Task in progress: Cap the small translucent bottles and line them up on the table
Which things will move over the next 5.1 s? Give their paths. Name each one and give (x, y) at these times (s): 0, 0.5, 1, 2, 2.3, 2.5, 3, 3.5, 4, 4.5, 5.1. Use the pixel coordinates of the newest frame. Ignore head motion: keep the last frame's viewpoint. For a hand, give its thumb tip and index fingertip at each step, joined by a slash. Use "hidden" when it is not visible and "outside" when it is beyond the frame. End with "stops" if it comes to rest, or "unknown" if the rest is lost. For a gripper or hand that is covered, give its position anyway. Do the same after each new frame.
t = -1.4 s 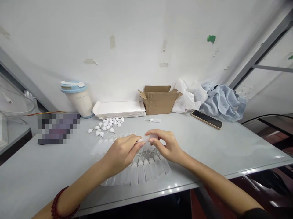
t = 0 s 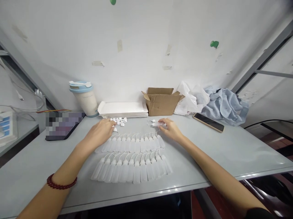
small translucent bottle: (161, 142) (161, 142) (161, 142) (161, 142) (162, 141) (162, 141) (158, 130) (156, 131) (153, 136) (152, 137) (151, 139)
white needle-tip cap: (115, 130) (115, 130) (117, 130) (120, 128) (125, 125) (127, 127) (130, 131) (140, 136) (141, 134) (141, 136) (141, 137)
left hand: (114, 126)/(116, 127) (114, 130)/(119, 131) (113, 131)/(118, 132) (118, 130)/(121, 127) (123, 128)/(126, 124) (125, 127)/(128, 126) (133, 131)/(135, 130) (144, 137)/(144, 136) (144, 134)/(143, 134) (145, 136)/(144, 135) (145, 137)/(145, 138)
right hand: (160, 126)/(158, 123) (162, 124)/(160, 123) (161, 124)/(158, 123) (163, 135)/(170, 141) (163, 139)/(170, 144) (163, 139)/(170, 144) (161, 134)/(167, 136) (152, 133)/(156, 131) (150, 138)/(152, 135) (149, 139)/(151, 136) (148, 142)/(149, 137)

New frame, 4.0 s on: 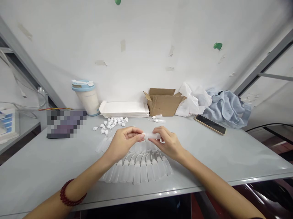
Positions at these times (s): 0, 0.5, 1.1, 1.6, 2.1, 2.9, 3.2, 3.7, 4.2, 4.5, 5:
small translucent bottle: (153, 136) (153, 138) (152, 139) (152, 140) (153, 137) (152, 140) (150, 142) (150, 141) (151, 141) stops
white needle-tip cap: (145, 135) (145, 137) (145, 138) (145, 139) (147, 135) (145, 140) (144, 141) (144, 142) (144, 140) stops
left hand: (145, 135)/(144, 134) (146, 137)/(145, 136) (146, 137)/(146, 139) (146, 139)/(146, 142) (144, 136)/(144, 138) (146, 141)/(148, 143) (147, 139)/(142, 153) (146, 143)/(145, 150) (146, 137)/(140, 152) (146, 138)/(142, 150) (145, 141)/(144, 146)
right hand: (151, 139)/(153, 135) (150, 140)/(152, 137) (149, 143)/(150, 138) (149, 144)/(149, 139) (150, 140)/(150, 135) (149, 142)/(148, 137) (149, 144)/(147, 138) (149, 145)/(147, 138) (149, 145)/(148, 136) (152, 143)/(149, 137) (153, 139)/(150, 143)

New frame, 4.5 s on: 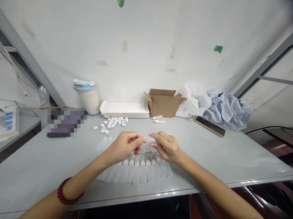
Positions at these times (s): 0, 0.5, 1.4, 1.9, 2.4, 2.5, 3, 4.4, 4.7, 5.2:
small translucent bottle: (151, 140) (152, 139) (155, 130) (162, 127) stops
small translucent bottle: hidden hidden (157, 144) (157, 144) (157, 144) (157, 144) (157, 144) (160, 138) (156, 133) (152, 140)
white needle-tip cap: (145, 139) (145, 139) (150, 130) (157, 127) stops
white needle-tip cap: hidden hidden hidden hidden hidden hidden (109, 129) (126, 126) (136, 132) (144, 137)
left hand: (146, 138)/(142, 150) (145, 141)/(144, 147) (139, 135)/(142, 133) (122, 129)/(126, 132) (109, 129)/(114, 127) (108, 129)/(113, 126) (103, 131)/(108, 129) (128, 128)/(126, 128) (138, 134)/(136, 133) (145, 140)/(146, 138)
right hand: (152, 144)/(149, 137) (153, 140)/(150, 143) (156, 129)/(153, 131) (162, 126)/(159, 125) (163, 126)/(160, 125) (162, 127)/(160, 126) (162, 139)/(162, 141) (159, 137)/(165, 140) (155, 137)/(160, 137) (149, 143)/(152, 139)

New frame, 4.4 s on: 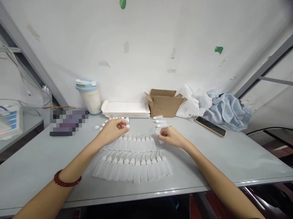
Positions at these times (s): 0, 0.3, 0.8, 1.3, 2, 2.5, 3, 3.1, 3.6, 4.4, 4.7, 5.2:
small translucent bottle: (160, 137) (157, 133) (153, 139) (152, 140) (151, 141) (151, 141) (151, 142) (151, 142) (151, 143) (150, 142) (149, 140) (151, 139)
white needle-tip cap: (127, 126) (136, 132) (145, 137) (145, 139) (145, 138) (144, 138) (144, 139) (144, 139) (144, 139) (143, 141) (143, 140) (145, 139)
left hand: (129, 128)/(127, 127) (139, 133)/(137, 132) (146, 139)/(146, 137) (145, 139)/(144, 145) (144, 140)/(147, 139) (146, 139)/(144, 141) (145, 139)/(147, 140) (144, 140)/(147, 140) (146, 140)/(148, 139) (143, 137)/(146, 142) (143, 136)/(144, 144) (146, 138)/(147, 145)
right hand: (160, 137)/(165, 140) (156, 136)/(161, 137) (150, 142)/(152, 139) (151, 141)/(151, 140) (148, 145)/(149, 142) (149, 145)/(150, 141) (149, 146)/(150, 141) (149, 146)/(149, 142) (149, 145)/(149, 142) (150, 144)/(147, 140) (151, 142)/(148, 138) (153, 142)/(149, 138)

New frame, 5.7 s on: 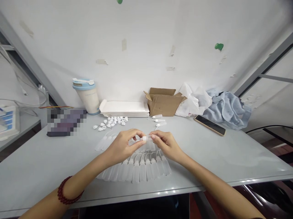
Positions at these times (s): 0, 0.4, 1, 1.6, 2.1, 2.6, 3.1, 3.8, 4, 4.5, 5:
small translucent bottle: (150, 138) (151, 138) (150, 137) (150, 136) (154, 131) (160, 127) stops
small translucent bottle: hidden hidden hidden hidden (152, 144) (152, 144) (152, 144) (152, 144) (152, 144) (153, 142) (152, 133)
white needle-tip cap: (144, 139) (142, 139) (143, 137) (143, 136) (147, 131) (155, 128) (155, 127) stops
white needle-tip cap: (95, 127) (95, 127) (95, 127) (95, 127) (95, 127) hidden hidden hidden (108, 120) (132, 131) (136, 131)
left hand: (146, 141)/(146, 140) (145, 136)/(143, 146) (145, 136)/(145, 143) (143, 137)/(145, 139) (133, 129)/(135, 129) (97, 127)/(101, 129) (95, 130)/(96, 132) (97, 123)/(97, 125) (109, 120)/(109, 118) (134, 130)/(135, 131) (139, 131)/(138, 131)
right hand: (151, 135)/(148, 140) (149, 139)/(148, 136) (152, 139)/(149, 136) (151, 136)/(149, 139) (153, 130)/(152, 132) (160, 127)/(159, 128) (160, 128)/(161, 127) (158, 131)/(158, 131) (154, 140)/(158, 143) (154, 141)/(160, 145) (151, 137)/(155, 138)

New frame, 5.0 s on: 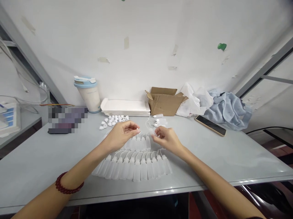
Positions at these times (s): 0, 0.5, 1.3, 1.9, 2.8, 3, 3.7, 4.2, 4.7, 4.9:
small translucent bottle: (153, 132) (152, 139) (151, 139) (151, 137) stops
white needle-tip cap: (138, 130) (143, 132) (144, 135) stops
left hand: (141, 130)/(139, 130) (145, 132)/(141, 131) (145, 133)/(143, 138) (145, 133)/(142, 143) (146, 132)/(144, 143) (147, 136)/(146, 142) (147, 135)/(146, 141) (146, 133)/(142, 144) (147, 136)/(146, 141) (147, 136)/(147, 140)
right hand: (152, 136)/(156, 137) (149, 140)/(150, 138) (150, 141)/(150, 138) (150, 140)/(149, 137) (153, 132)/(151, 135) (153, 133)/(151, 136) (153, 132)/(152, 136) (151, 134)/(151, 134) (152, 136)/(151, 139) (152, 134)/(152, 142)

